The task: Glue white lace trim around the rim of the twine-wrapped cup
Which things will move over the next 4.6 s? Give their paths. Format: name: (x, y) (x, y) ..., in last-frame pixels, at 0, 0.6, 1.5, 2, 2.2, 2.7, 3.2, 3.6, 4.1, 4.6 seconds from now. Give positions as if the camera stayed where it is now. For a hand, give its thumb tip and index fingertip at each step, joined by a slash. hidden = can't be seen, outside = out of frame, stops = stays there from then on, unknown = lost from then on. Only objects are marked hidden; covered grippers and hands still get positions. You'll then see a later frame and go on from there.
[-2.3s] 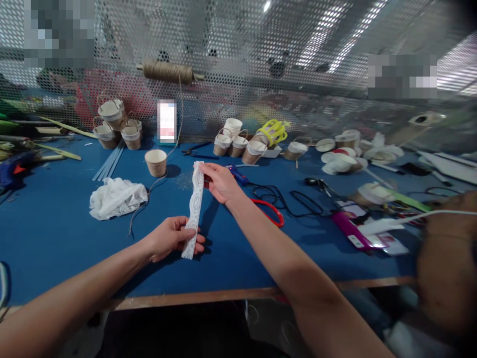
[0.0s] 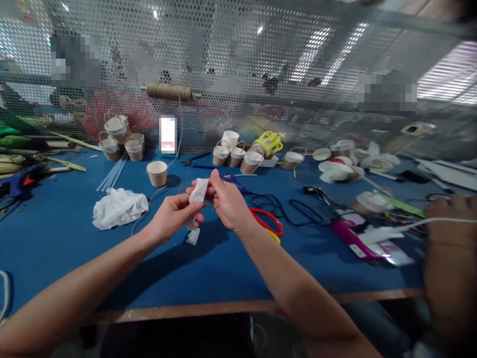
white lace strip: (197, 202) (196, 204) (187, 221) (186, 222) (185, 215) (182, 200) stops
scissors with red and yellow handles: (255, 214) (255, 214) (255, 214) (244, 213) (242, 214) (232, 230) (226, 243) (222, 239) stops
left hand: (206, 203)/(202, 208) (205, 203)/(203, 209) (195, 229)/(200, 230) (193, 233)/(199, 226) (188, 215)/(194, 209) (185, 201)/(187, 187) (181, 198)/(181, 186) (182, 197)/(181, 186) (187, 199)/(185, 189) (188, 200)/(186, 190)
right hand: (210, 169)/(195, 187) (198, 178)/(195, 186) (178, 184)/(183, 192) (258, 232)/(250, 211) (251, 229)/(248, 206) (256, 235)/(219, 237) (259, 241)/(243, 286) (256, 236)/(225, 260) (250, 234)/(218, 255) (250, 236)/(220, 264)

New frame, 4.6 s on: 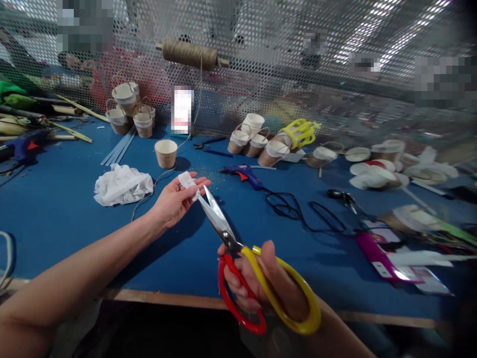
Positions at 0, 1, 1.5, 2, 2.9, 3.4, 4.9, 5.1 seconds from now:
white lace strip: (189, 184) (190, 184) (195, 191) (197, 194) (199, 196) stops
left hand: (197, 187)/(195, 176) (197, 187)/(195, 175) (203, 195)/(201, 180) (207, 198)/(205, 183) (209, 200)/(209, 192) (211, 202)/(209, 187) (214, 208)/(211, 183) (215, 209)/(209, 181)
right hand: (266, 240)/(224, 262) (263, 237)/(220, 264) (257, 232)/(219, 259) (263, 234)/(214, 253) (253, 233)/(218, 260) (246, 234)/(220, 263) stops

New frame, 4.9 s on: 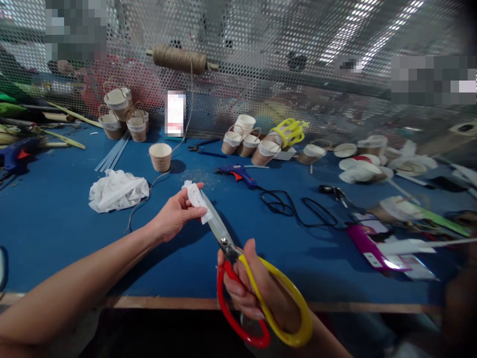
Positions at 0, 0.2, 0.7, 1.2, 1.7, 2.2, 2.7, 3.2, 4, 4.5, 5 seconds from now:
white lace strip: (197, 200) (197, 199) (201, 204) (202, 206) (204, 207) (204, 208) (205, 211) (205, 213) (195, 208) stops
left hand: (209, 210)/(206, 184) (210, 210)/(204, 183) (215, 216)/(206, 185) (217, 220)/(205, 186) (209, 200)/(209, 189) (207, 199)/(208, 196) (211, 204)/(210, 197) (212, 207)/(212, 194) (203, 195)/(208, 195) (206, 198)/(203, 183) (205, 197)/(203, 181)
right hand: (242, 233)/(219, 264) (241, 234)/(218, 264) (246, 228)/(218, 258) (241, 229)/(220, 259) (236, 233)/(218, 259) (241, 237)/(218, 260) (245, 229)/(217, 258) (237, 229)/(221, 262) (243, 243)/(218, 261) (250, 243)/(216, 259) (250, 241)/(216, 262)

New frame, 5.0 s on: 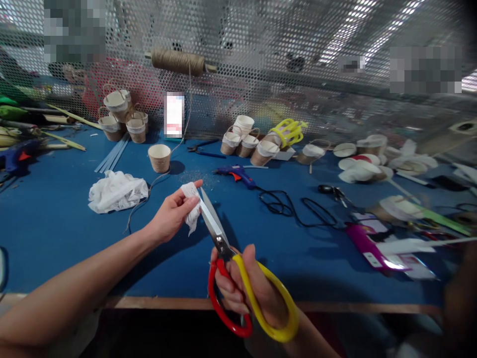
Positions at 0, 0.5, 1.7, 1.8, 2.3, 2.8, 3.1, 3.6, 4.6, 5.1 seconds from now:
left hand: (203, 197)/(202, 181) (206, 201)/(207, 184) (203, 200)/(209, 184) (199, 193)/(208, 185) (200, 193)/(207, 184) (201, 194)/(209, 184) (202, 196)/(209, 183) (201, 197)/(206, 180) (204, 200)/(209, 182) (206, 204)/(211, 185)
right hand: (248, 241)/(214, 262) (248, 241)/(214, 260) (246, 237)/(215, 258) (246, 239)/(214, 256) (249, 244)/(212, 258) (248, 246)/(215, 258) (246, 244)/(214, 259) (254, 251)/(217, 260) (246, 241)/(214, 261) (240, 235)/(212, 256)

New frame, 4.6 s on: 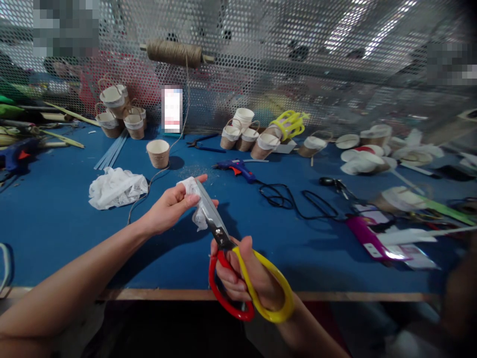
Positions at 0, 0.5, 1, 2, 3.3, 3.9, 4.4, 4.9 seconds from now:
white lace strip: (198, 203) (199, 206) (191, 200) (185, 194) (187, 194) (188, 192) (186, 195) (184, 195)
scissors with red and yellow handles: (226, 245) (225, 241) (223, 239) (220, 236) (218, 232) (220, 234) (221, 239) (221, 240)
left hand: (202, 194)/(208, 176) (204, 198)/(209, 180) (190, 177)/(205, 185) (191, 183)/(189, 181) (194, 193)/(195, 187) (196, 195)/(197, 185) (190, 177)/(194, 186) (190, 179)/(185, 183)
right hand: (245, 233)/(214, 253) (239, 228)/(212, 249) (228, 229)/(210, 246) (243, 235)/(209, 241) (234, 226)/(208, 237) (228, 228)/(210, 240) (226, 237)/(212, 246) (226, 240)/(211, 248)

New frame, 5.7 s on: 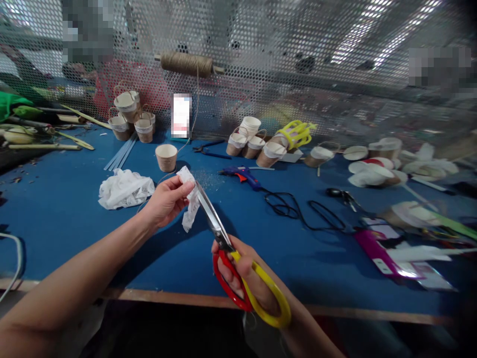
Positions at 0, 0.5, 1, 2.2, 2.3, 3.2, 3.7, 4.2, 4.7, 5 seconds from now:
left hand: (197, 184)/(192, 183) (194, 181)/(189, 179) (193, 179)/(190, 179) (199, 188)/(190, 190) (199, 188)/(192, 190) (200, 191)/(193, 191) (198, 186)/(192, 190) (199, 192)/(195, 194) (201, 195)/(195, 197) (201, 195)/(196, 192)
right hand: (245, 258)/(215, 251) (255, 261)/(212, 248) (245, 260)/(212, 247) (234, 244)/(213, 247) (236, 242)/(214, 247) (234, 245)/(216, 245) (235, 249)/(215, 250) (240, 246)/(215, 245) (238, 245)/(212, 242) (247, 246)/(213, 247)

